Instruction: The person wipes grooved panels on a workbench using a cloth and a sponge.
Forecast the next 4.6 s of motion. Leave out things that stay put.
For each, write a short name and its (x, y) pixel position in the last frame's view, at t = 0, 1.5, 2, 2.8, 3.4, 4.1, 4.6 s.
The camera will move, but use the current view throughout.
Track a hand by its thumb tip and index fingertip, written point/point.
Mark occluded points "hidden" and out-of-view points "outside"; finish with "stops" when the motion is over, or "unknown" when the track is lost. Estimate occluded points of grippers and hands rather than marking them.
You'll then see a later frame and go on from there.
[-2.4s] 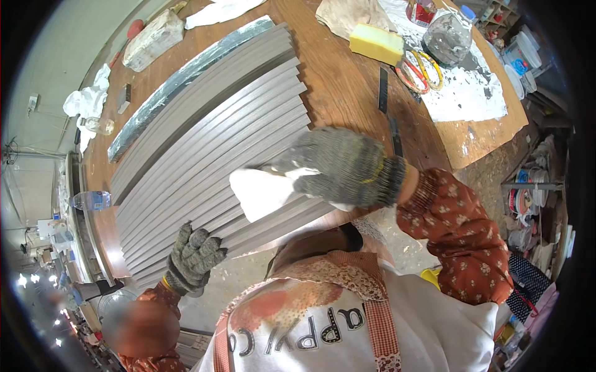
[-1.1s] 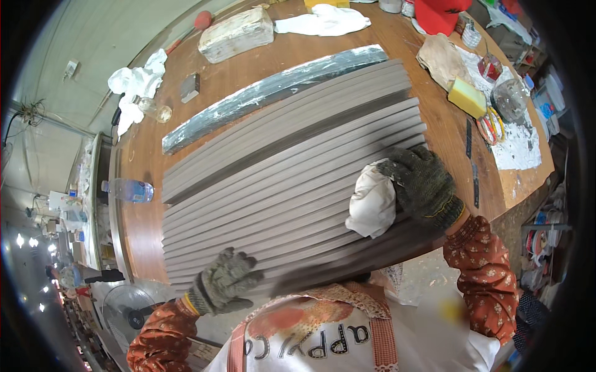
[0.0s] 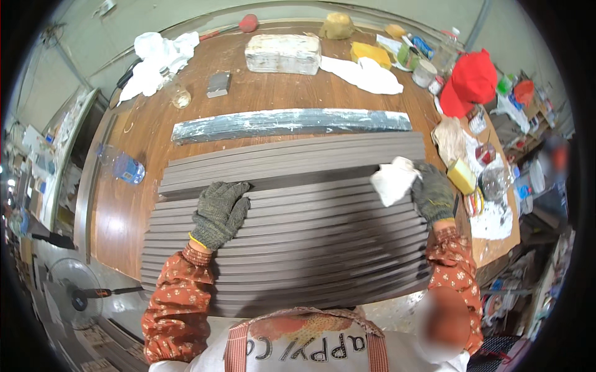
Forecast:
crumpled white wiping cloth: (395, 181) (406, 189) (405, 188) (422, 179) (351, 161) (335, 152) (231, 163)
set of long grey panel strips: (293, 228) (292, 225) (291, 225) (292, 225) (291, 221) (290, 214) (286, 219)
left hand: (247, 202)/(248, 186) (269, 175)/(263, 147) (269, 186)/(260, 157) (239, 164)/(230, 146) (240, 153)/(234, 140) (223, 150)/(220, 140) (219, 150)/(214, 141)
right hand: (414, 182)/(416, 168) (428, 195)/(433, 183) (429, 194)/(435, 182) (447, 179)/(454, 164) (364, 149)/(363, 132) (354, 153)/(350, 135) (234, 170)/(237, 146)

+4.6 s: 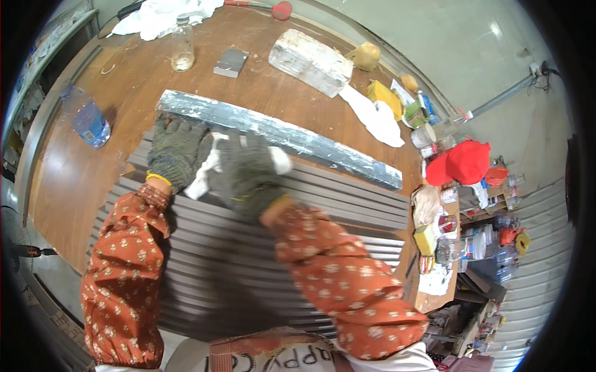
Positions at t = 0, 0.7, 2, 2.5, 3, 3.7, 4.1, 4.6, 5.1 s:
crumpled white wiping cloth: (212, 166) (310, 183) (232, 156) (370, 186) (210, 180) (414, 203) (293, 231) (365, 183) (272, 194)
set of long grey panel strips: (251, 242) (251, 242) (259, 243) (270, 240) (270, 240) (288, 240) (265, 234) (270, 237) (263, 235)
left hand: (201, 142)/(198, 128) (204, 134)/(196, 124) (202, 131)/(192, 111) (197, 129)/(186, 109) (190, 135)/(180, 114) (215, 154)/(206, 123) (232, 264)/(241, 228) (243, 233)/(243, 186) (291, 202)/(289, 162)
right hand: (214, 175)/(226, 147) (313, 200)/(321, 165) (211, 181)/(220, 145) (370, 198)/(378, 181) (222, 205)/(215, 181) (414, 218)/(421, 204) (315, 244)/(321, 220) (372, 203)/(376, 184) (319, 196)/(335, 167)

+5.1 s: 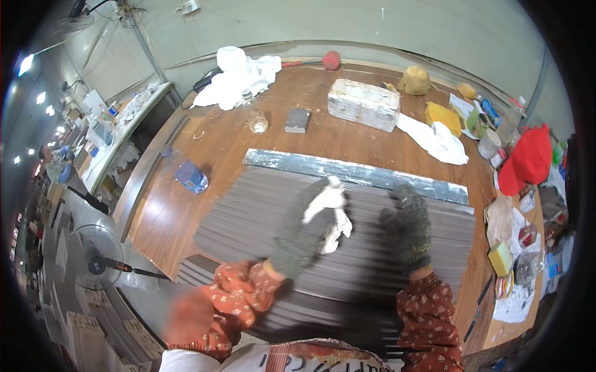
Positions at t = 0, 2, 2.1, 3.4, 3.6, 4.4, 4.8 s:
crumpled white wiping cloth: (330, 212) (247, 161) (236, 156) (361, 242) (274, 204) (205, 202) (252, 258)
left hand: (342, 217)/(343, 188) (244, 165)/(239, 155) (240, 160)/(233, 152) (355, 252)/(359, 225) (272, 210)/(266, 189) (207, 206)/(209, 214) (248, 269)/(240, 240)
right hand: (381, 218)/(393, 191) (380, 202)/(397, 190) (379, 201)/(396, 190) (384, 200)/(398, 190) (387, 202)/(401, 191) (390, 200)/(401, 187) (391, 197)/(402, 186)

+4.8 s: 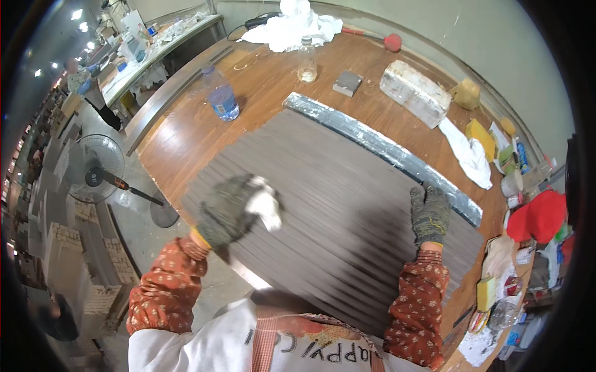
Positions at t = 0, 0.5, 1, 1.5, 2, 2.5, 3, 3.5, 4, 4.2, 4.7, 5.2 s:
crumpled white wiping cloth: (264, 204) (235, 227) (253, 218) (263, 239) (280, 243) (280, 238) (287, 245) (232, 181) stops
yellow sponge block: (486, 293) (486, 293) (486, 293) (486, 293) (486, 293) (483, 286) (500, 268) (374, 178) (365, 181) (332, 158) (371, 177) (316, 150)
left hand: (256, 215)/(259, 182) (234, 236)/(223, 208) (254, 225)/(242, 201) (262, 255)/(259, 221) (275, 255)/(276, 222) (278, 251)/(273, 221) (283, 259)/(287, 232) (225, 196)/(228, 173) (221, 196)/(224, 177) (223, 196)/(227, 178) (222, 195)/(226, 179) (225, 200)/(226, 179)
right hand: (415, 191)/(427, 185) (414, 191)/(427, 184) (415, 189)/(426, 183) (432, 266)/(443, 251) (456, 320)/(465, 316) (476, 300)/(498, 276) (484, 277)/(508, 260) (359, 190)/(402, 169) (356, 192)/(370, 177) (351, 163)/(347, 150) (364, 192)/(388, 164) (304, 164)/(318, 150)

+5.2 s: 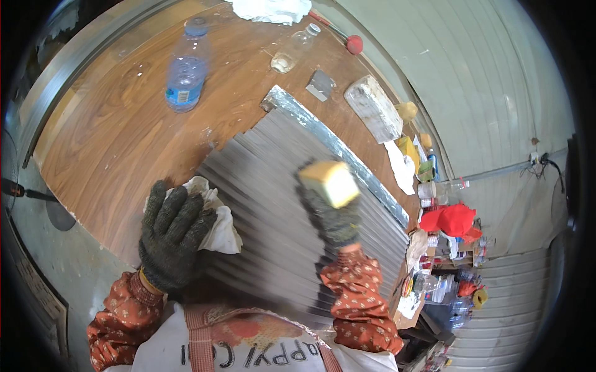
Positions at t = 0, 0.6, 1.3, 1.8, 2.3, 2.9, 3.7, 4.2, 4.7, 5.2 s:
crumpled white wiping cloth: (216, 219) (214, 223) (195, 220) (190, 215) (271, 243) stops
yellow sponge block: (330, 182) (377, 220) (270, 119) (406, 244) (397, 282) (393, 285) (386, 222) (280, 100) (274, 83) (278, 89)
blue plastic water bottle: (187, 68) (187, 68) (187, 68) (187, 68) (187, 68) (215, 56) (254, 56) stops
set of long grey panel strips: (289, 214) (289, 214) (289, 214) (289, 214) (289, 214) (289, 214) (289, 214) (292, 222) (283, 218) (255, 222)
left hand: (205, 241)/(209, 217) (203, 242)/(206, 217) (197, 241)/(192, 213) (188, 224)/(192, 195) (189, 118)/(164, 44) (221, 76)/(212, 50) (236, 157)/(241, 129) (241, 167)/(251, 134) (239, 168)/(239, 135) (211, 179)/(218, 141)
right hand: (308, 193)/(316, 174) (360, 227)/(376, 212) (273, 134)/(286, 119) (389, 238)/(391, 244) (387, 279)/(390, 276) (383, 284)/(386, 279) (368, 227)/(376, 222) (267, 119)/(289, 110) (251, 100)/(266, 88) (254, 112)/(266, 94)

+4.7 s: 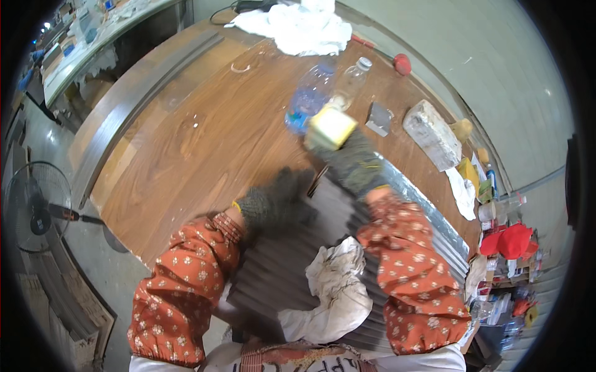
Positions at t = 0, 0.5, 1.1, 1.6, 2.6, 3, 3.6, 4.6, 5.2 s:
yellow sponge block: (331, 128) (337, 138) (320, 152) (336, 136) (328, 142) (296, 164) (278, 181) (265, 242) (237, 296)
set of long grey panel strips: (345, 256) (318, 265) (325, 290) stops
left hand: (304, 216)/(301, 181) (277, 229)/(281, 191) (303, 334)/(309, 309) (312, 324)/(315, 300) (310, 324)/(311, 301) (308, 323)/(312, 300) (306, 320)/(313, 300) (307, 317)/(313, 296) (313, 317)/(322, 300)
right hand: (310, 149)/(322, 132) (315, 164)/(324, 141) (319, 178)/(323, 148) (328, 153)/(332, 131) (328, 160)/(332, 135) (289, 200)/(288, 168) (277, 210)/(269, 174) (270, 267)/(246, 230) (243, 302)/(219, 265)

